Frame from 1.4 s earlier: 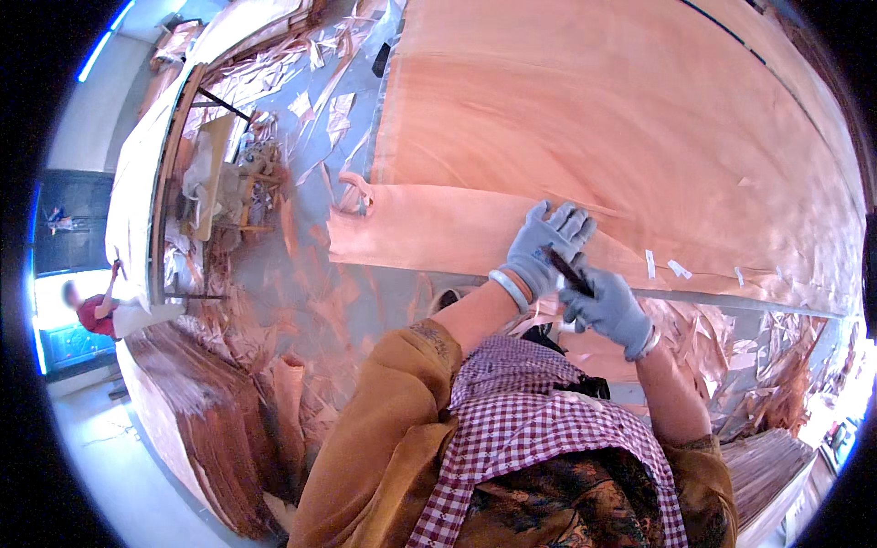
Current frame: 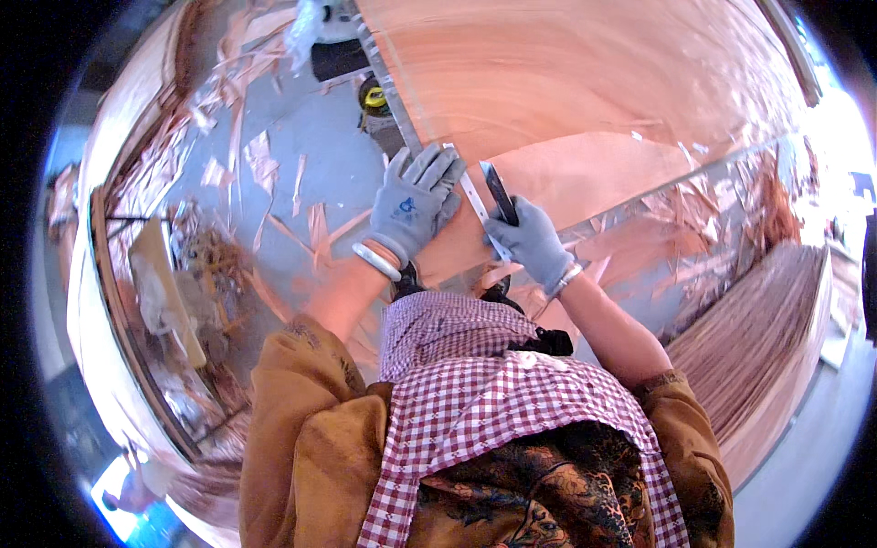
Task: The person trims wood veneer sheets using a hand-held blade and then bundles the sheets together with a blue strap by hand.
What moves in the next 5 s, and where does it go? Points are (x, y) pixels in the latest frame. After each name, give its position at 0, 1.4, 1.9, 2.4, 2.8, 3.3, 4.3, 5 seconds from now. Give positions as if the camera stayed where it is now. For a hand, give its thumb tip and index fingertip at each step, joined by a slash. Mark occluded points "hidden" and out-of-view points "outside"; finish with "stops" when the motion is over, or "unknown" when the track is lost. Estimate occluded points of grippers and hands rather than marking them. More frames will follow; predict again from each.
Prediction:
black hand-held blade: (499, 193) (543, 127) (527, 205) (466, 194) (470, 210) (478, 236) (496, 249) (573, 231)
long white tape strip: (478, 205) (473, 185) stops
small veneer offcut: (438, 260) (438, 260) (438, 260) (439, 239) (445, 243) (426, 179) (442, 192) hidden
left hand: (452, 196)/(459, 161) (514, 173)/(530, 143) (450, 199)/(454, 167) (446, 235)/(444, 193) (449, 228)/(443, 190) (457, 243)/(461, 198) (417, 192)/(415, 170) (325, 227)/(326, 212)
right hand: (484, 220)/(496, 220) (528, 143)/(548, 148) (521, 227)/(525, 232) (470, 212)/(485, 210) (479, 241)/(490, 237) (488, 268)/(500, 264) (489, 269)/(500, 266) (548, 237)/(552, 237)

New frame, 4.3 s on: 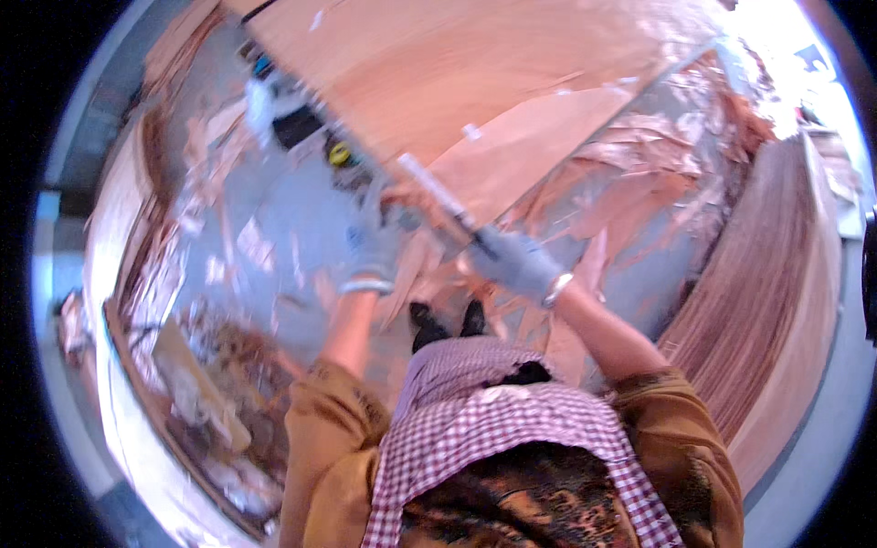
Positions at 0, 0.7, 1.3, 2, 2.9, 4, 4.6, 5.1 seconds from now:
black hand-held blade: (473, 236) (537, 196) (512, 117) (409, 156) (460, 217) (411, 115) (417, 91) outside
long blue rod with black handle: (258, 10) (258, 10) (258, 10) (258, 10) (258, 10) (258, 10) outside outside
large taped veneer sheet: (480, 75) (480, 75) (417, 39) (432, 24) outside outside outside outside
narrow curved veneer scraps: hidden hidden (438, 186) (438, 186) (527, 144) hidden hidden hidden
left hand: (389, 214)/(381, 195) (323, 280)/(321, 267) (310, 162)/(319, 130) (390, 116)/(389, 121) (375, 79)/(371, 84) (297, 66)/(306, 67) (279, 20)/(278, 20) (243, 60)/(241, 64)
right hand: (472, 255)/(483, 250) (518, 210)/(522, 210) (479, 127)/(492, 122) (412, 173)/(430, 146) (438, 217)/(472, 222) (391, 111)/(418, 116) (392, 91)/(420, 94) outside

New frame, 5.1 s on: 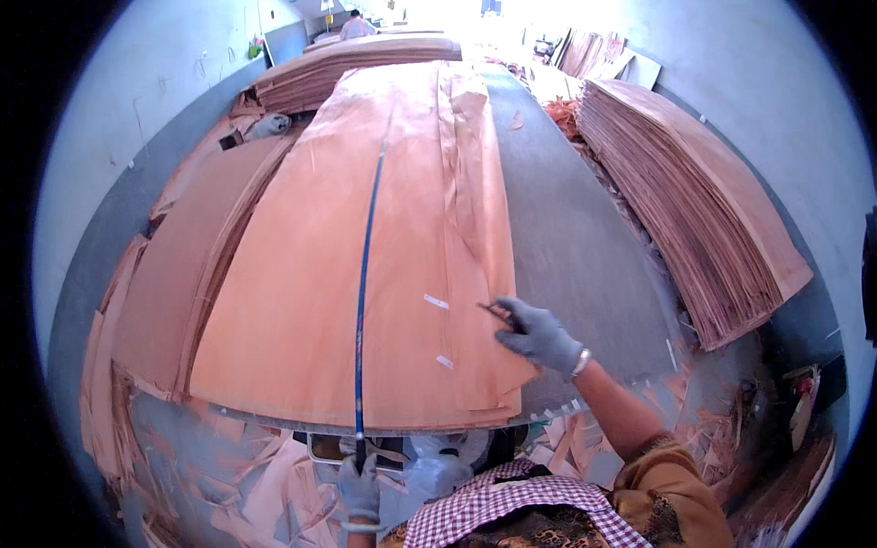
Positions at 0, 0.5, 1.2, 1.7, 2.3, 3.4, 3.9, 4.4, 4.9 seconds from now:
black hand-held blade: (499, 315) (361, 345) (404, 358) (496, 349) (493, 323) hidden (547, 365) (518, 373) (519, 375)
long blue rod with black handle: (364, 260) (343, 255) (430, 239) (507, 253) (487, 242) (543, 245) (536, 270) stops
large taped veneer sheet: (391, 240) (381, 228) (378, 233) (399, 232) (378, 233) (347, 279) (331, 271) (353, 260) (367, 258)
left hand: (369, 457)/(363, 461) (361, 481)/(351, 468) (397, 432)/(396, 438) (498, 409)/(499, 416) (438, 412)/(425, 387) (197, 389)/(203, 388) (230, 329)/(223, 325) (397, 366)/(393, 362) (414, 418)/(408, 406)
right hand: (499, 334)/(500, 303) (375, 358)/(376, 348) (397, 377)/(394, 376) (470, 360)/(467, 355) (485, 344)/(487, 341) (593, 373)/(595, 374) (535, 380)/(545, 370) (503, 387)/(514, 384) (503, 389)/(516, 381)

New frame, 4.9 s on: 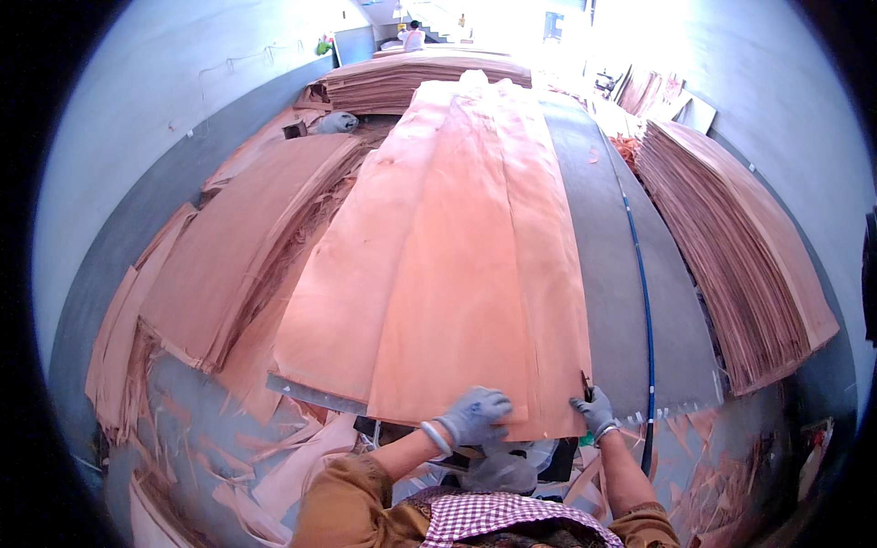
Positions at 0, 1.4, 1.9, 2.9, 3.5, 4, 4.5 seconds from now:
black hand-held blade: (586, 388) (414, 358) (605, 355) hidden (614, 362) stops
large taped veneer sheet: (473, 260) (443, 262) (437, 258) (354, 420) (273, 442) (265, 450) (217, 424)
left hand: (500, 416)/(496, 404) (403, 357)/(409, 360) (385, 335)/(386, 330) outside outside outside outside/(177, 535)
right hand: (570, 400)/(580, 394) (421, 377)/(413, 374) (600, 365)/(604, 349) (388, 379)/(370, 369) (259, 541)/(257, 539) (370, 364)/(320, 332) (302, 327)/(291, 323)

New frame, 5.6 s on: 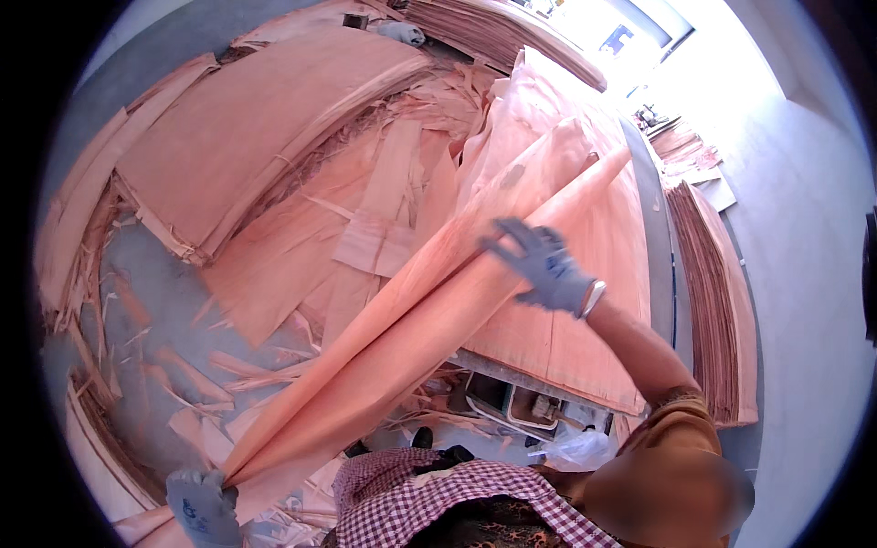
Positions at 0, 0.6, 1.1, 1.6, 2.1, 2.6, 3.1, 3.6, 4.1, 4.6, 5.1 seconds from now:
black hand-held blade: (651, 378) (651, 378) (651, 378) (651, 378) (651, 378) (651, 378) (651, 378) (651, 373) (661, 422) (652, 412) (664, 412)
long blue rod with black handle: (674, 295) (674, 295) (674, 295) (674, 295) (674, 295) (674, 295) (674, 295) (674, 295) (676, 350) (675, 338) (683, 335)
large taped veneer sheet: (411, 329) (467, 302) (493, 347) (580, 367) (624, 331) (667, 313) (629, 321) (624, 311) (653, 313) (638, 295) (611, 283)
left hand: (231, 495)/(218, 484) (236, 543)/(234, 541) (122, 488)/(113, 484) (248, 237)/(254, 223) (583, 149)/(588, 149) (657, 237)/(670, 236) (561, 298)/(565, 291) (622, 391)/(633, 392) (645, 372)/(654, 368) (586, 357)/(591, 347) (522, 347)/(526, 341)
right hand: (518, 295)/(486, 242) (519, 245)/(518, 239) (637, 295)/(636, 294) (697, 408)/(702, 403) (661, 490)/(670, 484) (731, 271)/(732, 267) (652, 422)/(652, 419) (641, 388)/(644, 382) (646, 424)/(650, 420) (643, 418)/(641, 418) (645, 415)/(646, 416)

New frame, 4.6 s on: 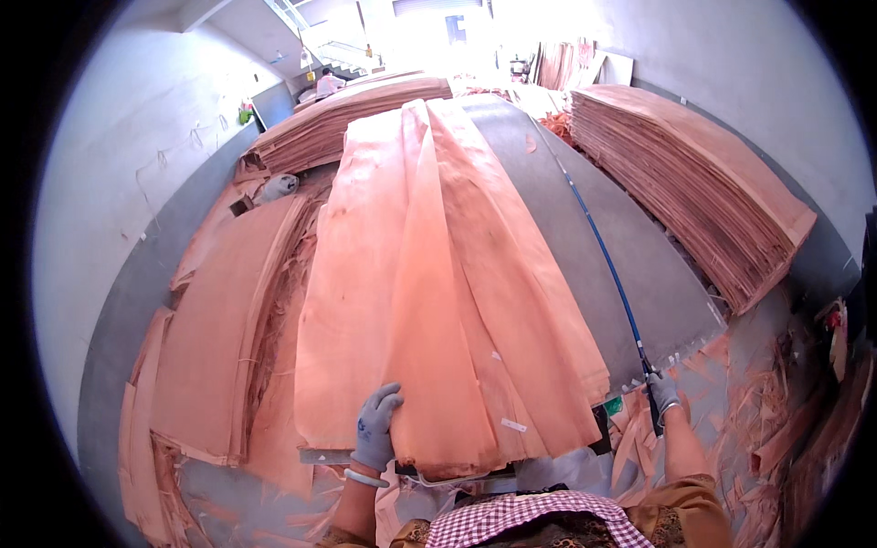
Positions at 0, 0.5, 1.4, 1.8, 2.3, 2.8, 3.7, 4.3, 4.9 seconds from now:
black hand-held blade: (647, 367) (627, 379) (581, 427) (616, 455) (641, 452) (675, 437) (638, 417) (616, 406) (615, 459)
long blue rod with black handle: (610, 267) (563, 269) (490, 332) (547, 335) (573, 290) (596, 280) (627, 310) (592, 314) (561, 308)
large taped veneer sheet: (459, 295) (444, 298) (435, 334) (442, 328) (449, 308) (464, 303) (490, 323) (468, 321) (467, 320)
left hand: (400, 413)/(400, 400) (370, 425)/(372, 418) (517, 425)/(521, 412) (534, 385)/(522, 384) (583, 357)/(571, 339) (621, 383)/(618, 359) (454, 408)/(449, 376) (362, 448)/(343, 444) (379, 488)/(371, 477)
right hand: (649, 375)/(650, 375) (621, 389)/(625, 388) (576, 438)/(575, 431) (607, 467)/(607, 459) (628, 467)/(627, 459) (663, 452)/(662, 451) (623, 426)/(623, 428) (603, 428)/(595, 424) (608, 471)/(608, 469)

